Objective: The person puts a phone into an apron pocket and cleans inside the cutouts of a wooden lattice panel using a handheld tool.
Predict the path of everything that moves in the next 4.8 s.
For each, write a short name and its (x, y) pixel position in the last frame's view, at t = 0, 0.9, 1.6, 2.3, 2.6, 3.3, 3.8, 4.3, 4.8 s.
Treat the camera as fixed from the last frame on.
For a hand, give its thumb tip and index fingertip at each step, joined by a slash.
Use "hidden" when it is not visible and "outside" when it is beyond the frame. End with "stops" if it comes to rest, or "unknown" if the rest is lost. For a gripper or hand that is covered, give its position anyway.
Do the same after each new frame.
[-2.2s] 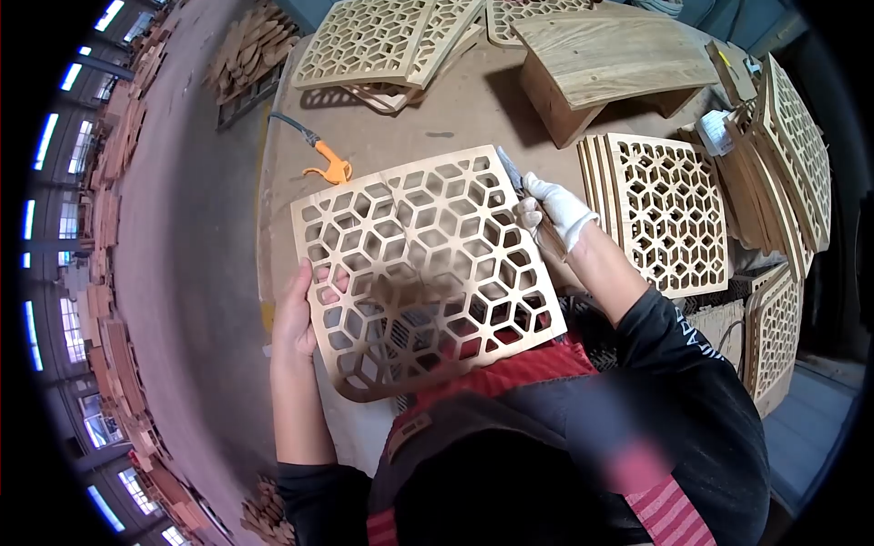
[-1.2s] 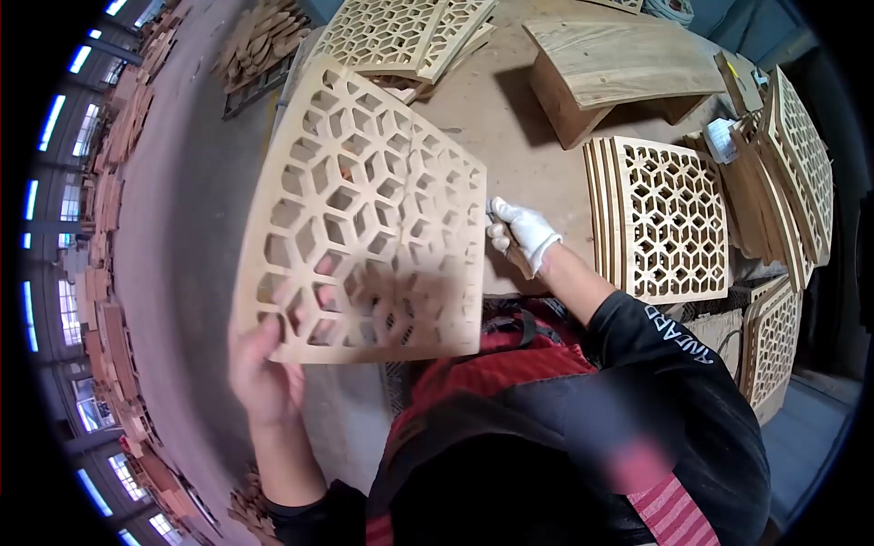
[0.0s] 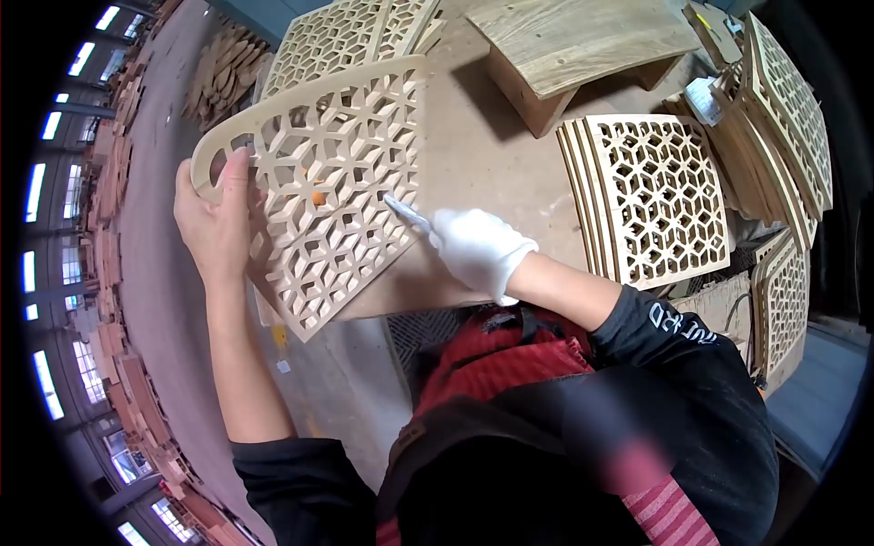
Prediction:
wooden lattice panel: (335, 191) (352, 185) (384, 189) (387, 190) (378, 192) (391, 192) (379, 203) (367, 210) (365, 201)
slim sandpaper-wrapped hand file: (414, 218) (406, 208) (457, 241) (416, 199) (421, 205) (466, 255) (443, 211) (420, 201) (466, 243)
left hand: (238, 150)/(226, 150) (301, 149)/(264, 148) (315, 163)/(270, 160) (339, 160)/(290, 156) (336, 158)/(284, 156) (323, 157)/(279, 157) (309, 180)/(267, 178) (322, 182)/(272, 179) (283, 177)/(254, 173)
right hand: (434, 234)/(446, 238) (416, 220)/(413, 211) (487, 264)/(486, 265) (428, 222)/(432, 218) (437, 229)/(432, 220) (493, 277)/(488, 270) (477, 252)/(488, 252) (442, 233)/(441, 223) (493, 274)/(494, 269)

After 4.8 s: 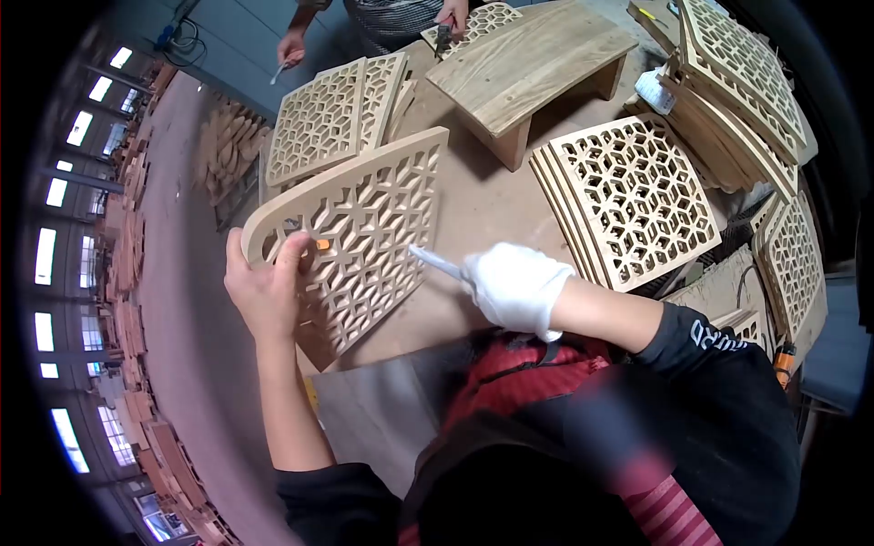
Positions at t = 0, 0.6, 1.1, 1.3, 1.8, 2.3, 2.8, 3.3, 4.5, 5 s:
slim sandpaper-wrapped hand file: (445, 266) (357, 199) (389, 194) (402, 217) (430, 269) (355, 244) (389, 259) (420, 271) (338, 224) (402, 260)
left hand: (296, 230)/(274, 230) (312, 222)/(279, 227) (330, 209)/(295, 204) (338, 206)/(303, 205) (296, 215)/(274, 221) (319, 210)/(288, 209) (345, 190)/(304, 185) (312, 186)/(290, 190) (288, 209)/(279, 207) (316, 191)/(297, 190)
right hand: (470, 287)/(474, 284) (394, 228)/(389, 214) (409, 221)/(405, 205) (412, 218)/(413, 207) (460, 290)/(470, 293) (384, 269)/(388, 264) (379, 247)/(380, 243) (459, 296)/(442, 285) (366, 247)/(381, 245) (359, 221)/(366, 213)

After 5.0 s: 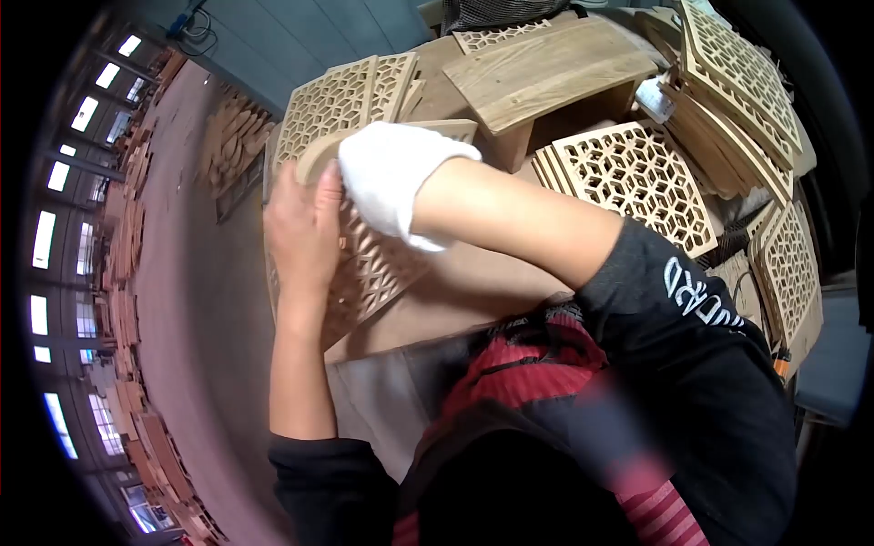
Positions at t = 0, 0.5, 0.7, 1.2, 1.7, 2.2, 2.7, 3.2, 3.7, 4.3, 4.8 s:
wooden lattice panel: (373, 235) (360, 218) (364, 215) (348, 219) (383, 214) (408, 218) (375, 224) (336, 243) (333, 251) (346, 265) (350, 272)
slim sandpaper-wrapped hand file: (410, 240) (446, 268) (415, 260) (401, 276) (400, 279) (399, 282) (474, 310) (477, 305) (465, 300) (479, 239) (477, 231)
left hand: (335, 165)/(314, 165) (289, 179)/(277, 182) (293, 177)/(280, 181) (271, 194)/(265, 197) (335, 186)/(319, 185) (383, 180)/(348, 176) (307, 201)/(289, 192) (255, 247)/(248, 238) (223, 281)/(234, 269) (241, 289)/(262, 280) (248, 284)/(270, 275)
right hand: (374, 194)/(381, 189) (464, 281)/(478, 289) (438, 273)/(450, 285) (434, 291)/(437, 293) (410, 312)/(404, 303) (423, 315)/(417, 303) (494, 322)/(498, 327) (491, 311)/(500, 332) (486, 317)/(482, 313) (497, 268)/(491, 258) (491, 252)/(485, 252)

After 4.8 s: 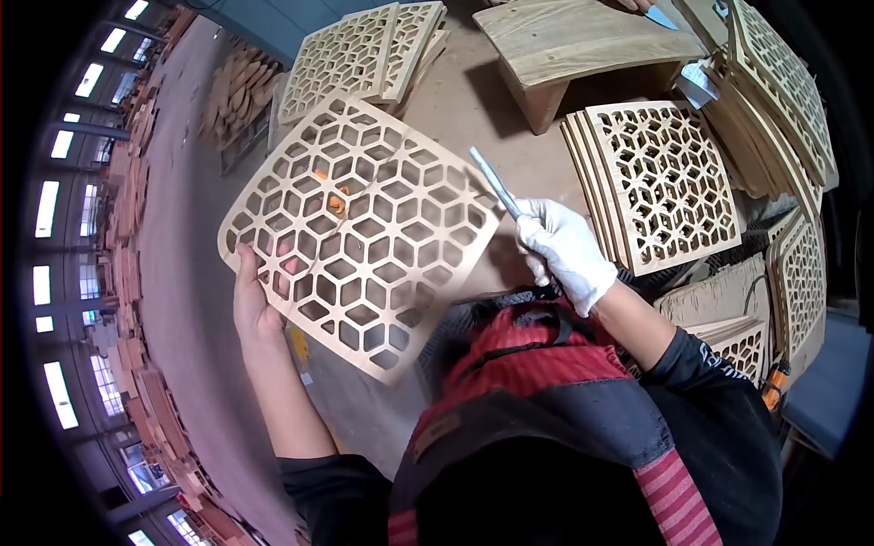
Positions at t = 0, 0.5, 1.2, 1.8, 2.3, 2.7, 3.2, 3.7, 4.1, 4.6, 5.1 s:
wooden lattice panel: (355, 229) (373, 241) (394, 263) (427, 258) (417, 255) (382, 270) (350, 298) (303, 282) (319, 258) (434, 162) (428, 157)
slim sandpaper-wrapped hand file: (503, 194) (522, 151) (497, 143) (524, 170) (516, 192) (492, 233) (410, 337) (446, 284) (482, 221) (647, 130) (644, 146)
left hand: (241, 242)/(266, 232) (257, 258)/(282, 248) (297, 265)/(333, 253) (346, 263)/(372, 250) (344, 249)/(377, 236) (407, 326)/(422, 303) (356, 343)/(368, 305) (268, 344)/(285, 300) (264, 327)/(283, 288) (346, 193)/(366, 167) (351, 222)/(341, 196)
right hand: (518, 220)/(509, 219) (532, 172)/(526, 179) (518, 171)/(510, 178) (543, 203)/(530, 206) (524, 232)/(514, 229) (495, 271)/(490, 272) (425, 364)/(431, 363) (455, 318)/(462, 321) (498, 250)/(509, 241) (661, 152)/(662, 153) (659, 167)/(658, 163)

